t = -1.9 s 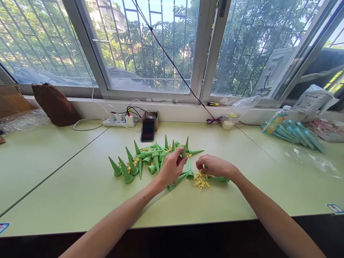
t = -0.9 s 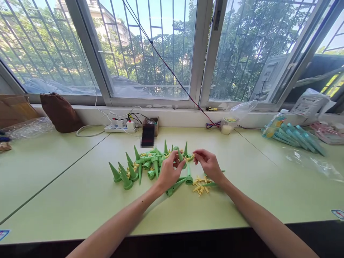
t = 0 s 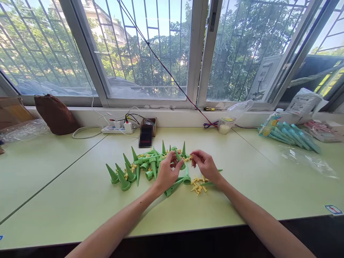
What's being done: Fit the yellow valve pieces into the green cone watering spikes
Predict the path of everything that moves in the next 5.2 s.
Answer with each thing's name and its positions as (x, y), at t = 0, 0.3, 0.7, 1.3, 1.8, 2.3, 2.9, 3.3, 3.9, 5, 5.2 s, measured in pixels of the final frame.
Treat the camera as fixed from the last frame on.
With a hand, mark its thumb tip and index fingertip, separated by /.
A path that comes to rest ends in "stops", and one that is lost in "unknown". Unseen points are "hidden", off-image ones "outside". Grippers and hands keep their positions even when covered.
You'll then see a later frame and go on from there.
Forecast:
right hand: (192, 155)/(191, 157) (191, 157)/(189, 159) (187, 162)/(186, 162) (187, 162)/(186, 166) (186, 164)/(188, 170) (186, 165)/(187, 166) stops

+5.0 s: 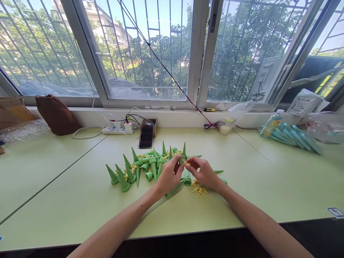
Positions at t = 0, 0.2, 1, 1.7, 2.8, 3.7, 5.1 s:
small yellow valve piece: (187, 165) (187, 165) (186, 165) (186, 165) (186, 166) (184, 173) hidden
left hand: (185, 165)/(185, 162) (185, 165)/(185, 162) (184, 165)/(185, 161) (184, 165)/(185, 161) (184, 165)/(185, 159) (183, 166)/(186, 158) (192, 181)/(191, 186)
right hand: (186, 165)/(187, 167) (187, 166)/(187, 168) (187, 167)/(187, 168) (188, 166)/(195, 172) (189, 161)/(197, 171) (190, 160)/(195, 168) (194, 161)/(193, 159)

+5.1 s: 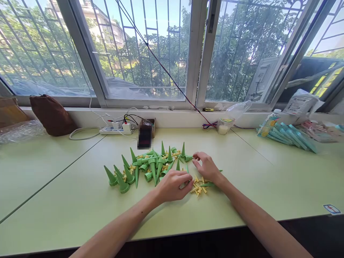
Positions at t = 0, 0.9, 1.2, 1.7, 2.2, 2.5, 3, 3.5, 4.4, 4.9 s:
green cone watering spike: (191, 158) (192, 163) (192, 162) (190, 156) (185, 160) (183, 161) (182, 155) (183, 154) (190, 159) (194, 167)
green cone watering spike: (216, 171) (216, 171) (216, 171) (216, 171) (216, 171) (216, 171) (216, 171) (216, 171) (199, 163) (196, 161)
left hand: (192, 181)/(190, 186) (190, 177)/(187, 184) (187, 170)/(185, 177) (184, 162)/(184, 162) (186, 162)/(182, 163) (186, 164)/(182, 163) (184, 164)/(179, 162) (185, 165)/(181, 158) (190, 171)/(193, 171) (192, 191)/(196, 180)
right hand: (193, 161)/(192, 159) (191, 166)/(188, 161) (193, 165)/(189, 162) (192, 159)/(187, 154) (190, 164)/(182, 157) (188, 167)/(180, 159) (190, 164)/(186, 153) (201, 164)/(200, 164) (194, 167)/(191, 162) (203, 177)/(202, 170)

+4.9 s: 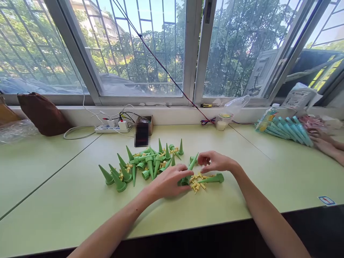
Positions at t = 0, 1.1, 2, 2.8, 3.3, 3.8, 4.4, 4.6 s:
green cone watering spike: (192, 163) (185, 160) (181, 150) stops
green cone watering spike: (184, 180) (180, 172) (181, 167) stops
green cone watering spike: (214, 179) (198, 165) (193, 164) (194, 168) (192, 172) stops
small yellow valve piece: hidden hidden (192, 167) (192, 167) (191, 166) (187, 158) stops
left hand: (190, 188)/(194, 177) (184, 175)/(188, 167) (183, 161)/(186, 158) (184, 160)/(184, 155) (184, 160)/(184, 155) (183, 159)/(181, 150) stops
right hand: (201, 174)/(200, 166) (195, 168)/(191, 169) (194, 156)/(195, 160) (194, 162)/(193, 165) (191, 166)/(191, 166) (188, 158)/(188, 162) (187, 159)/(186, 158) (187, 159)/(186, 159)

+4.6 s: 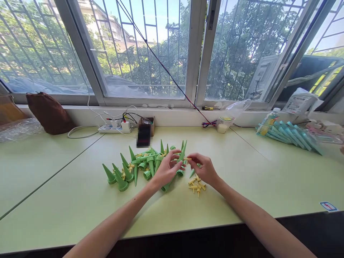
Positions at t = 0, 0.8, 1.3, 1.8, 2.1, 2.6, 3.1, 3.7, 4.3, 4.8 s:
green cone watering spike: (183, 152) (183, 153) (183, 153) (183, 153) (183, 153) (184, 155) (184, 155) (186, 158) (186, 161) (185, 162)
small yellow valve piece: (188, 159) (187, 160) (187, 161) (187, 161) (187, 161) (188, 162) (186, 162) (187, 163) (185, 167) (184, 170)
left hand: (186, 161)/(183, 153) (185, 163)/(184, 153) (186, 164)/(184, 153) (186, 164)/(184, 153) (185, 165)/(183, 153) (185, 166)/(184, 154) (183, 164)/(184, 153) (183, 167)/(187, 156) (180, 168)/(188, 157) (189, 176)/(189, 157)
right hand: (189, 160)/(187, 160) (189, 161)/(189, 162) (188, 160)/(190, 163) (189, 160)/(191, 163) (189, 159)/(191, 163) (189, 158)/(192, 165) (186, 162)/(188, 165) (189, 160)/(193, 171) (186, 163)/(189, 173) (184, 165)/(191, 174)

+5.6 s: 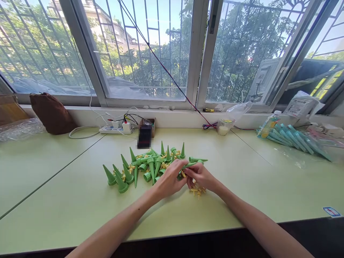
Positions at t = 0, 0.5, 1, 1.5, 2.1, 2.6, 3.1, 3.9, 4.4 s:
green cone watering spike: (188, 166) (189, 169) (188, 170) (187, 169) (186, 169) (182, 168) (182, 170) stops
left hand: (185, 176)/(190, 167) (185, 177)/(193, 172) (186, 174)/(191, 172) (185, 176)/(194, 169) (187, 173)/(193, 163) (190, 173)/(189, 156) (185, 174)/(187, 154) (182, 173)/(190, 160) (182, 173)/(188, 167)
right hand: (184, 170)/(188, 181) (183, 171)/(185, 180) (185, 170)/(185, 178) (185, 171)/(187, 179) (186, 167)/(187, 174) (191, 160)/(193, 169) (187, 167)/(189, 176) (183, 170)/(188, 179) (183, 169)/(189, 178)

